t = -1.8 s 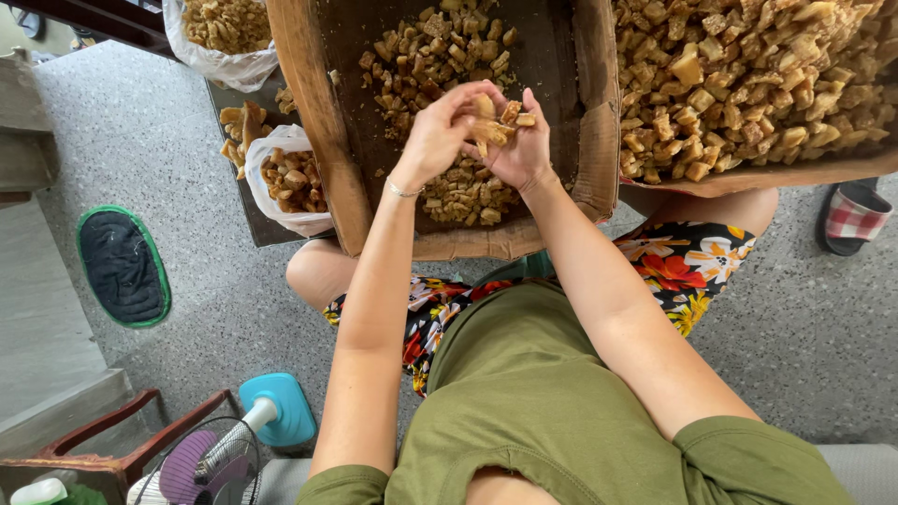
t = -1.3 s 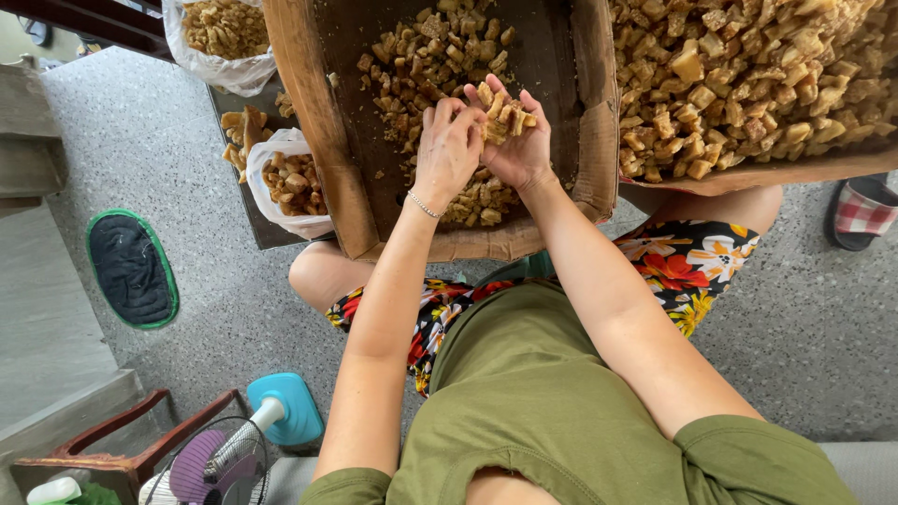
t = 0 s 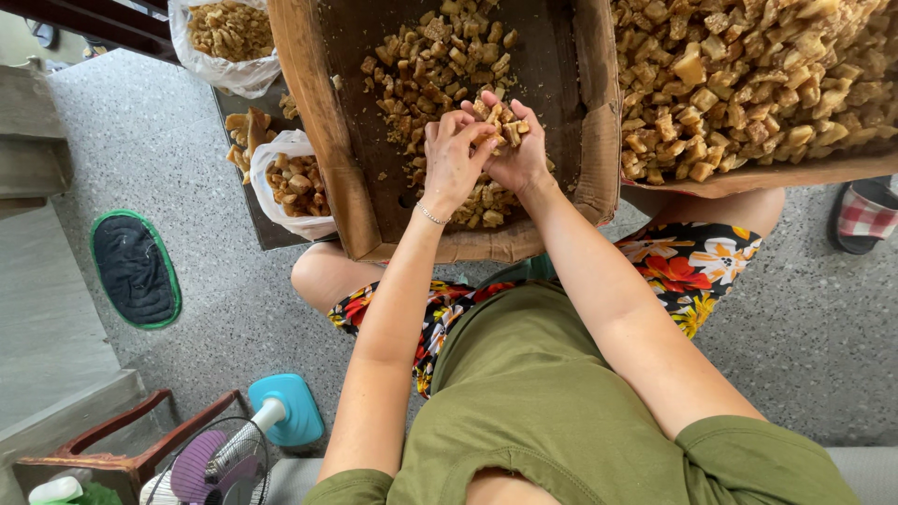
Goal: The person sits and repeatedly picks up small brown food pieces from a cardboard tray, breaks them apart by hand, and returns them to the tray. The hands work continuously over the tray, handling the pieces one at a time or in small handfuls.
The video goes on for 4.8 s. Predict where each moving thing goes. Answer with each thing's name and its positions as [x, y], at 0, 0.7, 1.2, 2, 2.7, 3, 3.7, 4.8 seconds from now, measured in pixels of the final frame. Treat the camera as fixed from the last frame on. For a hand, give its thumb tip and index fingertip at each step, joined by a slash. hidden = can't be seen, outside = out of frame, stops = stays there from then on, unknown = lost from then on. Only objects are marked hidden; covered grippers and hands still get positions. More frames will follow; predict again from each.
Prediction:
first handful of brown food chunks: [504, 123] [508, 131] [503, 135] [525, 120] [516, 123] [516, 121] [537, 121] [524, 120]
long pale fried food strip: [492, 136] [308, 147] [246, 136] stops
left hand: [492, 146]/[490, 133] [301, 158]/[306, 155] [289, 204]/[279, 207] [413, 155]/[421, 136] [438, 148]/[427, 124] [431, 135]/[433, 121] [468, 138]/[468, 125] [444, 115]/[433, 92]
right hand: [514, 103]/[485, 93] [518, 103]/[504, 104] [514, 105]/[500, 105] [547, 97]/[524, 82] [539, 98]/[515, 82] [539, 98]/[514, 78] [560, 102]/[544, 85] [560, 93]/[525, 86]

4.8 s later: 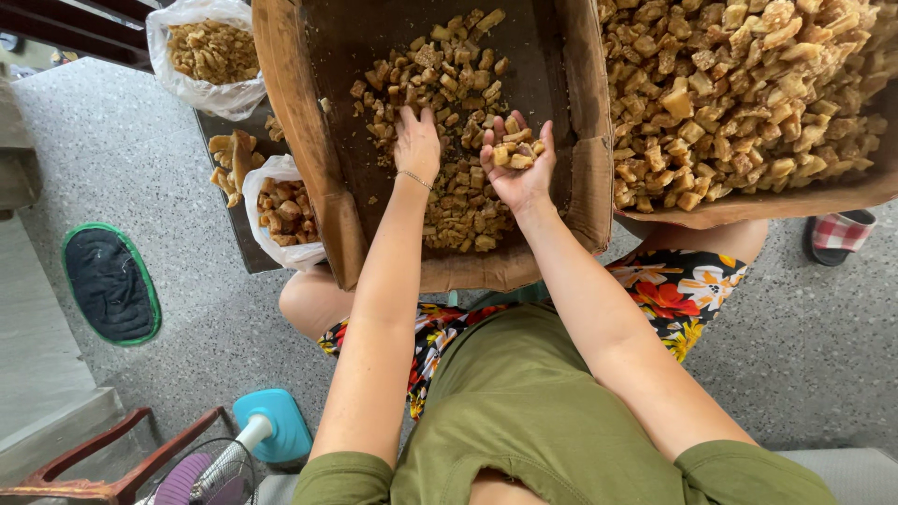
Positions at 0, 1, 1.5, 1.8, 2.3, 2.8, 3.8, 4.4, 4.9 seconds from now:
first handful of brown food chunks: [515, 147] [504, 149] [659, 12] hidden hidden hidden hidden hidden hidden
second handful of brown food chunks: hidden hidden hidden hidden hidden [456, 67] [487, 136] [497, 145] [492, 141]
left hand: [435, 138]/[425, 116] [424, 160]/[423, 141] [398, 176]/[394, 160] [397, 178]/[392, 160] [401, 118]/[397, 94] [460, 106]/[435, 50] [467, 148]/[479, 119] [474, 138]/[487, 106] [449, 133]/[454, 102]
right hand: [551, 121]/[517, 115] [521, 122]/[506, 111] outside unknown

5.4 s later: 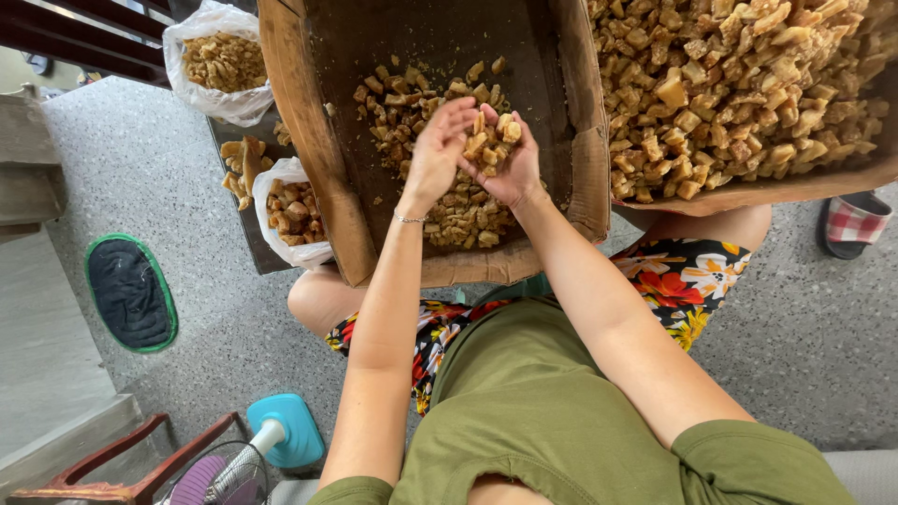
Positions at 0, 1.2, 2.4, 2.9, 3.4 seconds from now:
second handful of brown food chunks: [491, 142] [521, 129] [500, 139] hidden hidden
left hand: [459, 135]/[470, 102] [435, 110]/[434, 97] [434, 150]/[437, 131] [416, 170]/[412, 154] [415, 169]/[412, 153]
right hand: [517, 116]/[483, 108] [551, 109]/[527, 96] [521, 106]/[502, 99] unknown

